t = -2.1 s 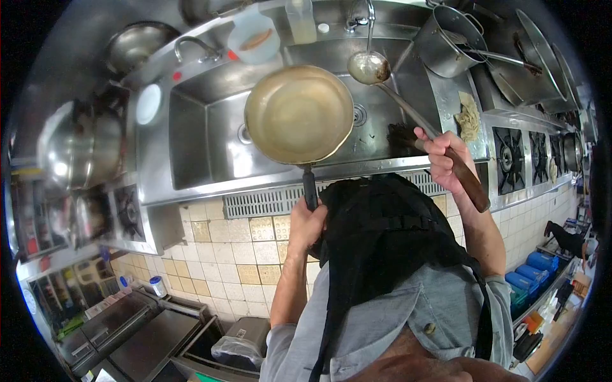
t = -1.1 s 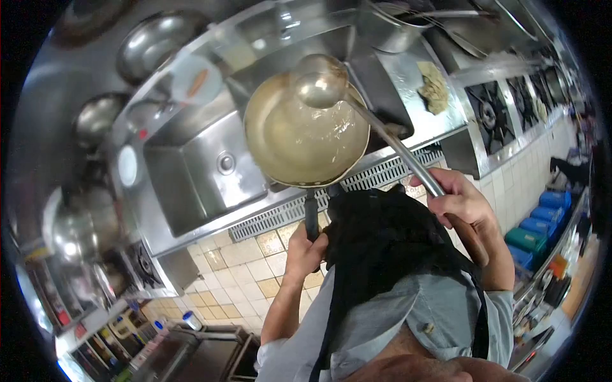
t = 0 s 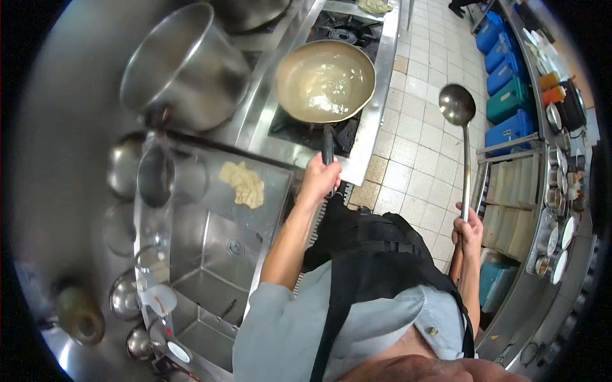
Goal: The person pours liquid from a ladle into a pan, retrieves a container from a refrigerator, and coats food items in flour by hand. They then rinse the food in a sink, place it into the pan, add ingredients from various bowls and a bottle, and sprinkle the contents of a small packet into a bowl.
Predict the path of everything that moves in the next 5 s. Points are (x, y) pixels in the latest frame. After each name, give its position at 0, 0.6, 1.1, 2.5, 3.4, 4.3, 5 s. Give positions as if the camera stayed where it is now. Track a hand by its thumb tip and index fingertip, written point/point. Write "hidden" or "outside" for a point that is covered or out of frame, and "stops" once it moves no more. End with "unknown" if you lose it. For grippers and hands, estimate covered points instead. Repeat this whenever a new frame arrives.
golden frying pan with black handle: (326, 84) (345, 28) (347, 28) (347, 22) stops
long steel ladle with wooden handle: (466, 162) (459, 164) (445, 128) (189, 191) (152, 200) hidden hidden
left hand: (341, 165)/(337, 163) (346, 69)/(345, 70) (351, 65)/(350, 70) (161, 263)/(161, 263) (152, 235)/(159, 231) (231, 216)/(220, 214) (429, 165)/(425, 163)
right hand: (461, 222)/(458, 205) (442, 216)/(443, 207) (430, 186)/(435, 176) (252, 216)/(239, 199) (190, 171)/(194, 159) (456, 252)/(452, 250) (561, 219)/(566, 212)

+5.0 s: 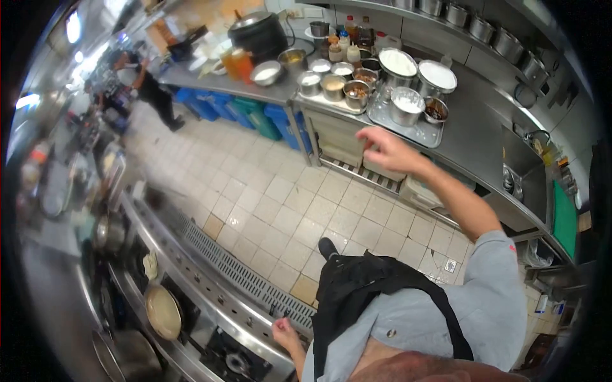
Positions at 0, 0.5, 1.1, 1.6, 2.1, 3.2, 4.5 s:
orange long-neck gas lighter: hidden outside outside outside (320, 14) (177, 239) (173, 277)
left hand: (284, 320)/(282, 321) (254, 274)/(253, 275) (276, 270)/(274, 270) (257, 221)/(254, 220) (275, 62)/(280, 66) (188, 266)/(194, 263) (286, 294)/(307, 301)
right hand: (368, 153)/(359, 137) (334, 30)/(329, 15) outside (356, 4)/outside (327, 14)/(323, 5) (181, 234)/(174, 236) (173, 264)/(169, 272)

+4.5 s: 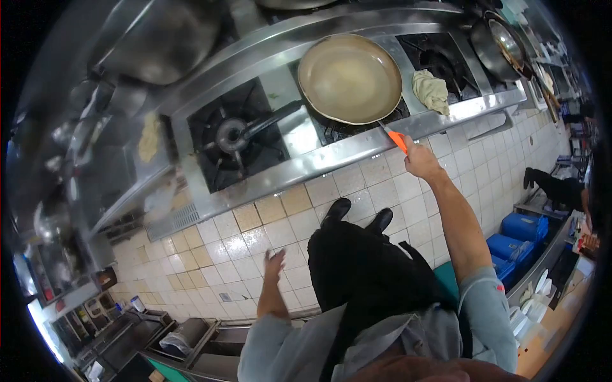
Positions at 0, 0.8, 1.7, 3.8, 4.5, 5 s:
orange long-neck gas lighter: (394, 138) (395, 135) (399, 202) hidden outside outside
left hand: (284, 251)/(268, 251) (312, 304)/(309, 300) (323, 239)/(321, 228) unknown
right hand: (408, 158)/(404, 138) (406, 157)/(400, 138) (411, 227)/(399, 208) unknown

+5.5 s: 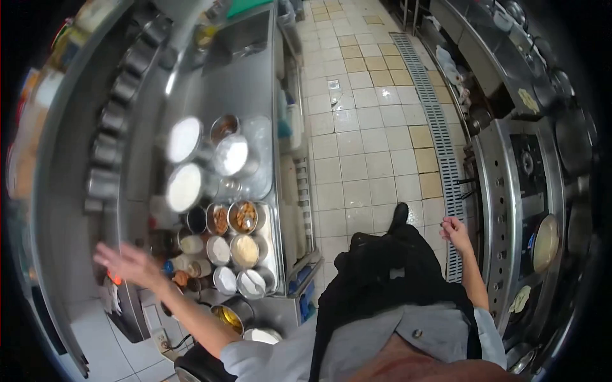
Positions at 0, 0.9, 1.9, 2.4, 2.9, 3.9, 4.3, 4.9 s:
left hand: (123, 241)/(104, 240) (333, 186)/(332, 192) (307, 30)/(303, 35) outside outside outside unknown
right hand: (445, 223)/(443, 221) (384, 66)/(384, 68) (380, 10)/(384, 14) outside outside outside outside outside

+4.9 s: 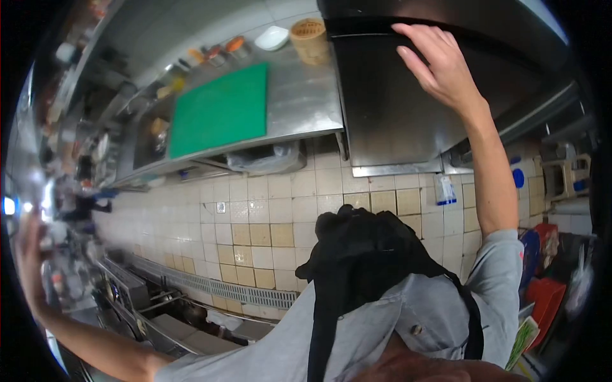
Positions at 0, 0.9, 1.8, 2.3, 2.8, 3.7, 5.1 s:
dark refrigerator door with shelves: (421, 95) (475, 184) (488, 222) (477, 223) (477, 225) (489, 217) (489, 184)
clear rectangular plastic container: hidden (433, 87) (433, 87) (438, 88) (439, 89) (436, 122) (244, 106)
flour-coated food slices: hidden hidden hidden hidden hidden (436, 127) (244, 106)
left hand: (42, 224)/(35, 208) (354, 184)/(353, 173) (395, 99)/(398, 88) (438, 95)/(437, 96) (431, 85)/(429, 89) (422, 143)/(424, 142) (257, 123)/(257, 119)
right hand: (407, 49)/(400, 33) (535, 237)/(524, 230) (504, 298)/(505, 294) (501, 302)/(502, 300) (497, 306)/(498, 305) (515, 286)/(516, 283) (351, 160)/(351, 164)

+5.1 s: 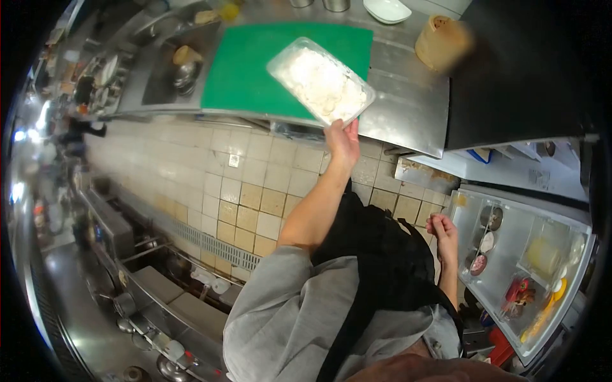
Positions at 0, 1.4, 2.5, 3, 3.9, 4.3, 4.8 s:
flour-coated food slices: (325, 85) (339, 73) (337, 72) (339, 77) (337, 72) stops
left hand: (339, 118)/(336, 108) (290, 72)/(288, 66) (314, 73)/(312, 71) (318, 64)/(307, 64) (352, 61)/(336, 58) (340, 51)/(339, 64) (341, 55)/(340, 68)
right hand: (436, 218)/(432, 217) (385, 89)/(389, 86) (375, 84)/(376, 80) (374, 83)/(374, 79) (362, 71)/(364, 66) (361, 75)/(363, 70) (353, 65)/(358, 60)

